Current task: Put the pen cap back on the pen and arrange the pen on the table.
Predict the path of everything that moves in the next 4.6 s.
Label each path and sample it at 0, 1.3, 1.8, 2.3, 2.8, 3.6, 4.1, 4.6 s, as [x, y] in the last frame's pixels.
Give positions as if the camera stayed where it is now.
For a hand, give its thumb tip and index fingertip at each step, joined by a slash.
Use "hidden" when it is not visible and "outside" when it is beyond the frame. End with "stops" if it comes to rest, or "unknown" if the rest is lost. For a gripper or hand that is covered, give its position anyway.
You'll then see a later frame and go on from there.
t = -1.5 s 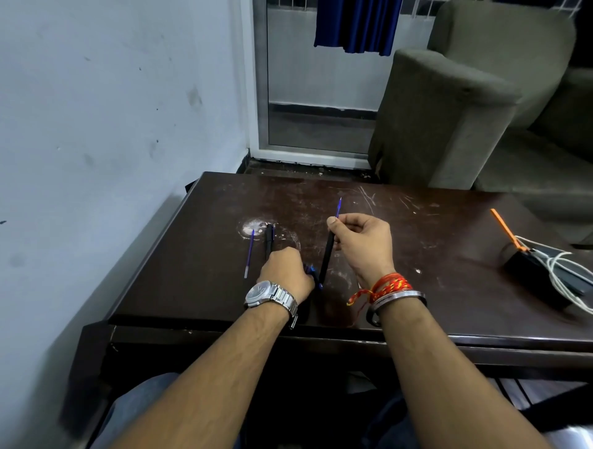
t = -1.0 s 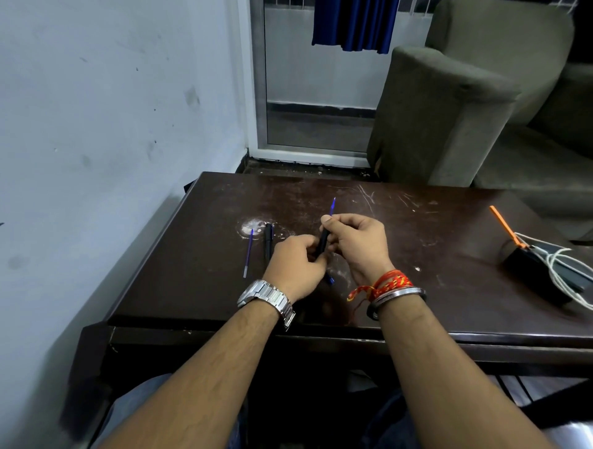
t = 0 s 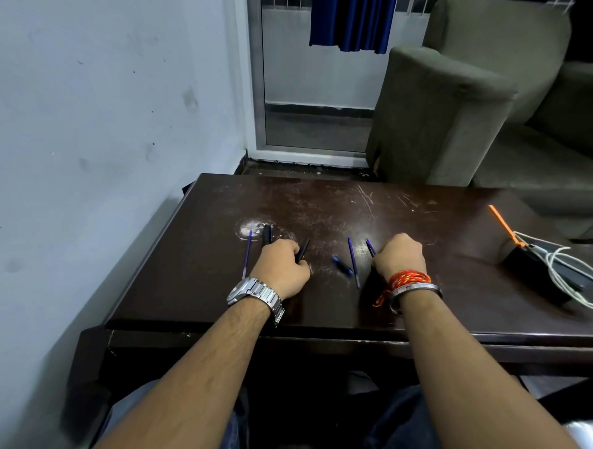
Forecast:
black pen barrel: [301, 254] [244, 247] [250, 248] [292, 242] [297, 242] [302, 241] [300, 236] [258, 217]
blue ink refill: [247, 255] [245, 238] [245, 240] [312, 216] [339, 196] [345, 195] [320, 209] [260, 186]
left hand: [303, 259]/[302, 263] [245, 261]/[241, 259] [252, 255]/[245, 260] [306, 243]/[299, 258] [311, 237]/[320, 230] [313, 241]/[322, 226] [310, 238]/[318, 221] [263, 209]/[265, 193]
right hand: [381, 257]/[386, 256] [368, 253]/[379, 257] [359, 248]/[365, 254] [309, 232]/[306, 235] [336, 201]/[337, 193] [340, 203]/[340, 195] [320, 205]/[320, 205] [315, 255]/[312, 254]

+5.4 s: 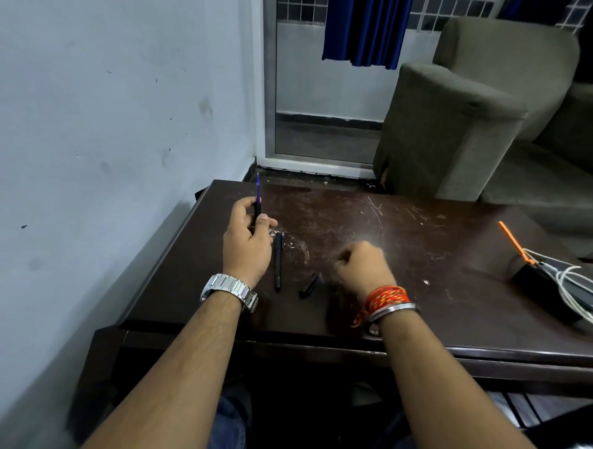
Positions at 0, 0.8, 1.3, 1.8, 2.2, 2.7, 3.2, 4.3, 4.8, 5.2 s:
black pen barrel: [256, 222] [312, 250] [316, 251] [312, 247] [312, 247] [316, 252] [316, 250] [312, 250] [314, 250] [307, 246]
blue ink refill: [258, 191] [323, 230] [329, 229] hidden hidden hidden hidden hidden hidden hidden
black and blue pen tip section: [343, 256] [348, 195] [345, 199] [326, 213] [325, 216] [330, 223] [330, 220] [326, 220] [328, 222] [313, 219]
left hand: [262, 214]/[261, 200] [316, 254]/[324, 240] [321, 256]/[331, 241] [315, 252]/[324, 230] [318, 251]/[326, 229] [328, 257]/[330, 237] [327, 257]/[329, 238] [326, 251]/[318, 244] [324, 255]/[318, 247] [317, 252]/[309, 243]
right hand: [344, 263]/[338, 262] [345, 207]/[349, 194] [342, 210]/[338, 198] [321, 222]/[323, 219] [317, 222]/[321, 215] [321, 220]/[328, 218] [323, 220]/[327, 215] [320, 222]/[322, 213] [318, 222]/[323, 218] [329, 225]/[328, 220]

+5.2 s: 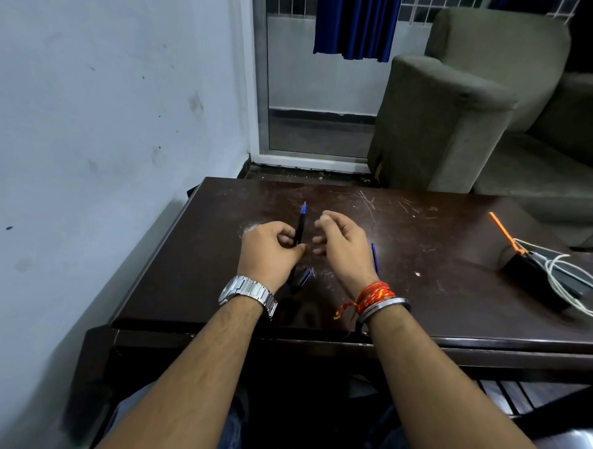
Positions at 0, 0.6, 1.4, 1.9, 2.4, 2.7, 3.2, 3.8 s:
black pen barrel: [297, 241] [290, 243] [305, 252] [301, 251] [296, 237] [303, 236] [246, 242] [252, 247]
black and blue pen tip section: [302, 214] [293, 215] [315, 228] hidden hidden hidden hidden hidden
black pen cap: [302, 280] [311, 264] [327, 203] [311, 221] [310, 217] [313, 215] [249, 230] [254, 236]
left hand: [308, 247]/[299, 238] [302, 248]/[291, 239] [315, 263]/[309, 249] [310, 255]/[311, 242] [308, 226]/[312, 217] [306, 226]/[310, 233] [248, 242]/[249, 245] [258, 249]/[252, 249]
right hand: [319, 219]/[319, 215] [303, 270]/[305, 264] [329, 205]/[336, 182] [311, 225]/[312, 199] [316, 217]/[308, 200] [312, 219]/[308, 197] [331, 216]/[332, 205] [325, 222]/[326, 216]

